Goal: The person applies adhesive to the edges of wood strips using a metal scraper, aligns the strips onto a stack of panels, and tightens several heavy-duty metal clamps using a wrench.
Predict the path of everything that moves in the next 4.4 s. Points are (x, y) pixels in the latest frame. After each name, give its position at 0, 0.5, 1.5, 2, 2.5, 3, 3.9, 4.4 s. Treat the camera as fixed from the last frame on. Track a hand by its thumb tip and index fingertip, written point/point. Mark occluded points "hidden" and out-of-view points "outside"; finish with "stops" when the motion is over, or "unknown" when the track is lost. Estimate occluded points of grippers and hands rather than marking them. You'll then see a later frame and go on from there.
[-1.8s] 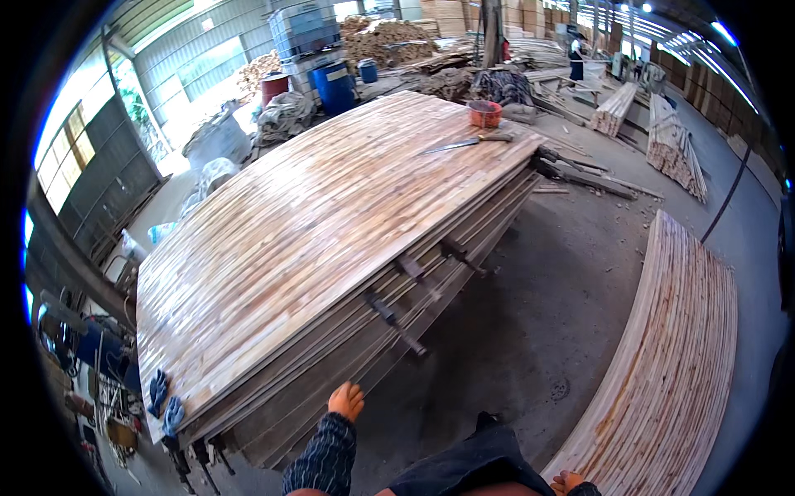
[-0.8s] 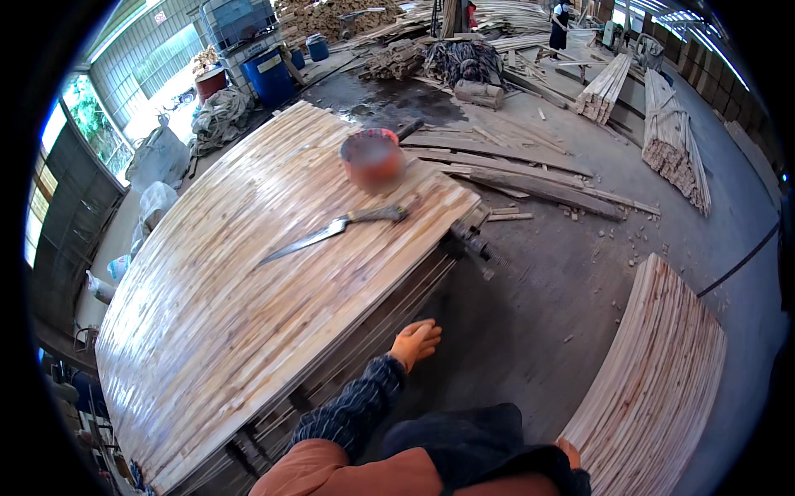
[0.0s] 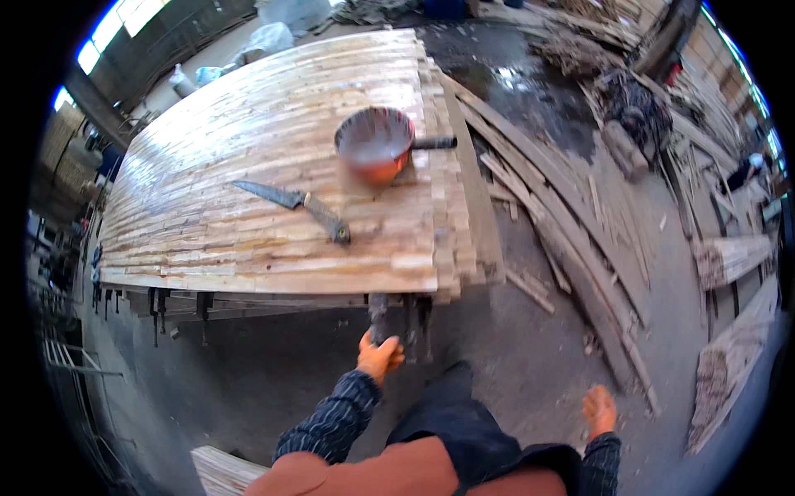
orange glue pot with handle: (375, 145) (375, 145) (375, 145) (384, 167) (342, 140) stops
long machete-like knife: (301, 202) (301, 202) (301, 202) (301, 202) (301, 202) (318, 265) (459, 119) (442, 108)
left hand: (396, 340)/(386, 330) (386, 361)/(378, 361) (390, 400)/(379, 405) (398, 391)/(389, 391) (399, 377)/(390, 378) (385, 371)/(379, 372) (319, 262)/(296, 268) (322, 261)/(296, 266)
right hand: (602, 396)/(598, 392) (574, 306)/(569, 304) (433, 146)/(433, 140) (453, 187)/(442, 204) (361, 246)/(365, 232) (360, 274)/(354, 278) (459, 123)/(457, 129) (441, 117)/(440, 122)

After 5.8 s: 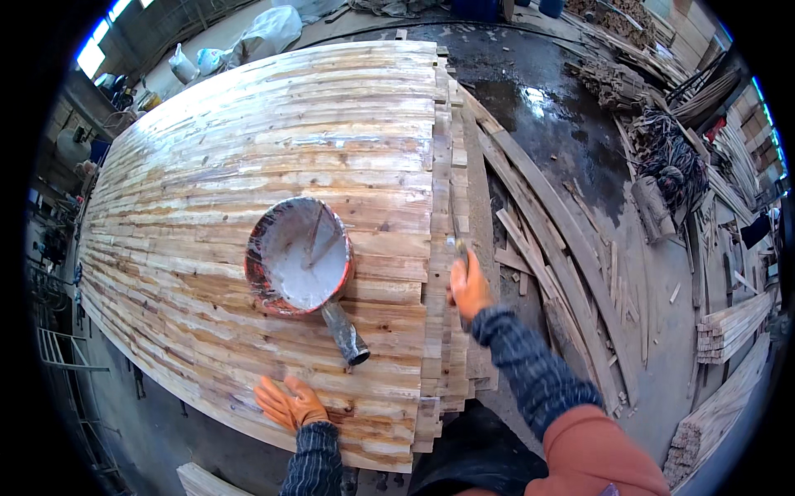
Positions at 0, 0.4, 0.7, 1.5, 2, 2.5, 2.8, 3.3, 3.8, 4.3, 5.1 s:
long machete-like knife: (458, 241) (479, 222) (474, 205) (462, 216) (464, 220) (469, 261) (485, 163) (486, 160) (466, 157) (506, 189) (519, 227)
left hand: (288, 378)/(263, 379) (292, 369)/(266, 368) (294, 378)/(268, 378) (293, 372)/(267, 372) (288, 373)/(262, 373) (287, 380)/(260, 381) (295, 367)/(268, 367) (296, 373)/(268, 371) (296, 374)/(270, 373) (327, 385)/(293, 384) (335, 395)/(302, 394)
right hand: (453, 267)/(461, 251) (480, 231)/(477, 228) (471, 213)/(467, 220) (470, 218)/(471, 221) (457, 235)/(462, 230) (462, 263)/(462, 262) (472, 181)/(474, 190) (477, 186)/(475, 198) (469, 195)/(470, 198) (505, 186)/(508, 189) (521, 222)/(520, 220)

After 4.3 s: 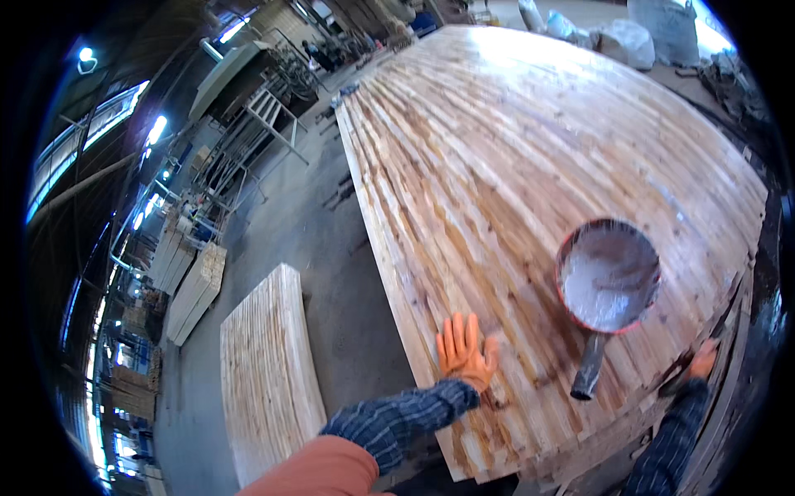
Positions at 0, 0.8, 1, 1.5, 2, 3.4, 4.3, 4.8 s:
long machete-like knife: (708, 341) (691, 378) (718, 371) (702, 314) (652, 438) (661, 463) (609, 451) (604, 467)
left hand: (490, 345)/(469, 319) (486, 357)/(465, 331) (494, 351)/(476, 324) (478, 316)/(458, 293) (478, 309)/(459, 287) (484, 304)/(467, 283) (448, 299)/(432, 291) (457, 309)/(435, 295)
right hand: (707, 340)/(705, 345) (691, 378)/(691, 376) (701, 369)/(701, 369) (692, 321)/(689, 329) (645, 445)/(640, 440) (658, 459)/(657, 461) (611, 456)/(602, 455) (607, 465)/(599, 465)

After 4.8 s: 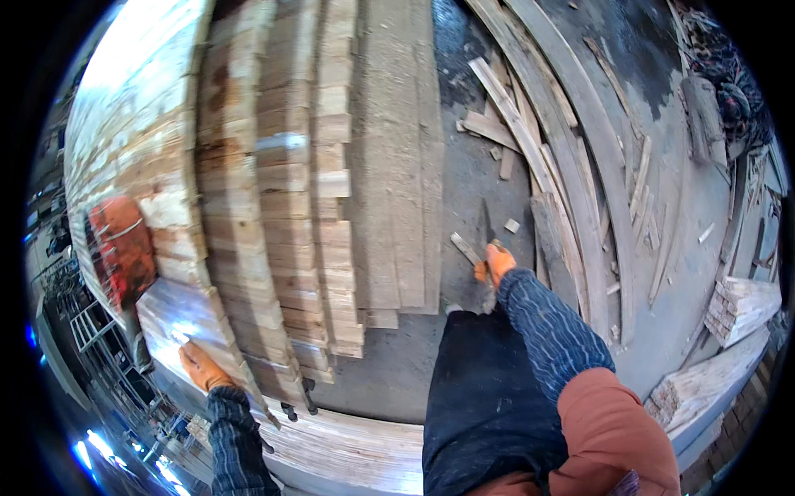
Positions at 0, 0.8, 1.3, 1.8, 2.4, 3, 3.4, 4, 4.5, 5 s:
long machete-like knife: (489, 244) outside outside (332, 6) (345, 11) outside outside outside outside outside
left hand: (185, 344)/(181, 345) (229, 318)/(222, 327) (218, 337)/(227, 336) (215, 328)/(224, 330) (212, 328)/(219, 332) (213, 323)/(218, 327) (246, 347)/(249, 349) (251, 353)/(252, 355) (245, 356)/(244, 358) (243, 351)/(241, 353)
right hand: (487, 243)/(485, 245) outside outside outside (344, 8)/(348, 15) (342, 2)/outside outside outside outside outside

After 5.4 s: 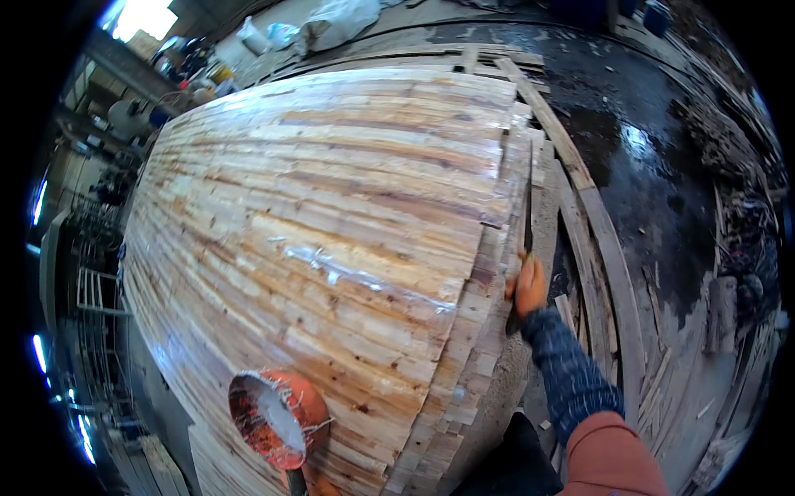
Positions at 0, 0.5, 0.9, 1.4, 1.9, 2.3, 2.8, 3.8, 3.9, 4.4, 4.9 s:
long machete-like knife: (528, 246) (522, 244) (516, 270) (513, 271) (511, 275) (513, 265) (508, 266) (511, 262) (516, 283) (513, 286) (520, 268)
left hand: (317, 460)/(310, 458) (311, 447)/(302, 445) (310, 449)/(300, 446) (306, 451)/(295, 448) (307, 454)/(294, 450) (314, 457)/(296, 451) (308, 456)/(293, 453) (311, 449)/(296, 447) (309, 451)/(295, 449) (303, 450)/(291, 448) (299, 458)/(282, 450)
right hand: (527, 258)/(519, 255) (521, 256)/(514, 250) (518, 286)/(508, 281) (517, 283)/(506, 279) (512, 288)/(502, 286) (509, 275)/(506, 271) (506, 274)/(503, 273) (511, 277)/(509, 272) (514, 299)/(506, 296) (509, 300)/(501, 298) (520, 278)/(513, 271)

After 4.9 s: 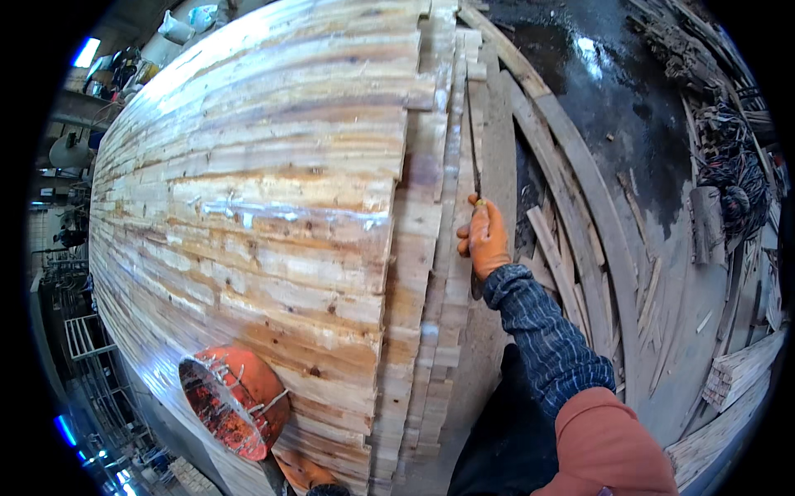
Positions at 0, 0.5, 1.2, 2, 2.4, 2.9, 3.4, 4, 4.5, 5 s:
long machete-like knife: (478, 191) (473, 165) (482, 189) (473, 166) (481, 112) (482, 239) (524, 284) (445, 187) (424, 163) (422, 153)
left hand: (285, 452)/(269, 447) (297, 450)/(285, 451) (296, 451)/(282, 450) (297, 448)/(282, 450) (296, 443)/(280, 439) (293, 449)/(275, 450) (286, 446)/(270, 447) (304, 429)/(298, 427) (278, 441)/(264, 445) (277, 438)/(263, 442)
right hand: (480, 201)/(471, 197) (469, 169)/(465, 169) (482, 192)/(472, 195) (470, 164)/(465, 166) (483, 125)/(475, 139) (484, 258)/(475, 254) (527, 303)/(524, 292) (456, 206)/(438, 193) (428, 162)/(417, 173) (414, 169)/(413, 176)

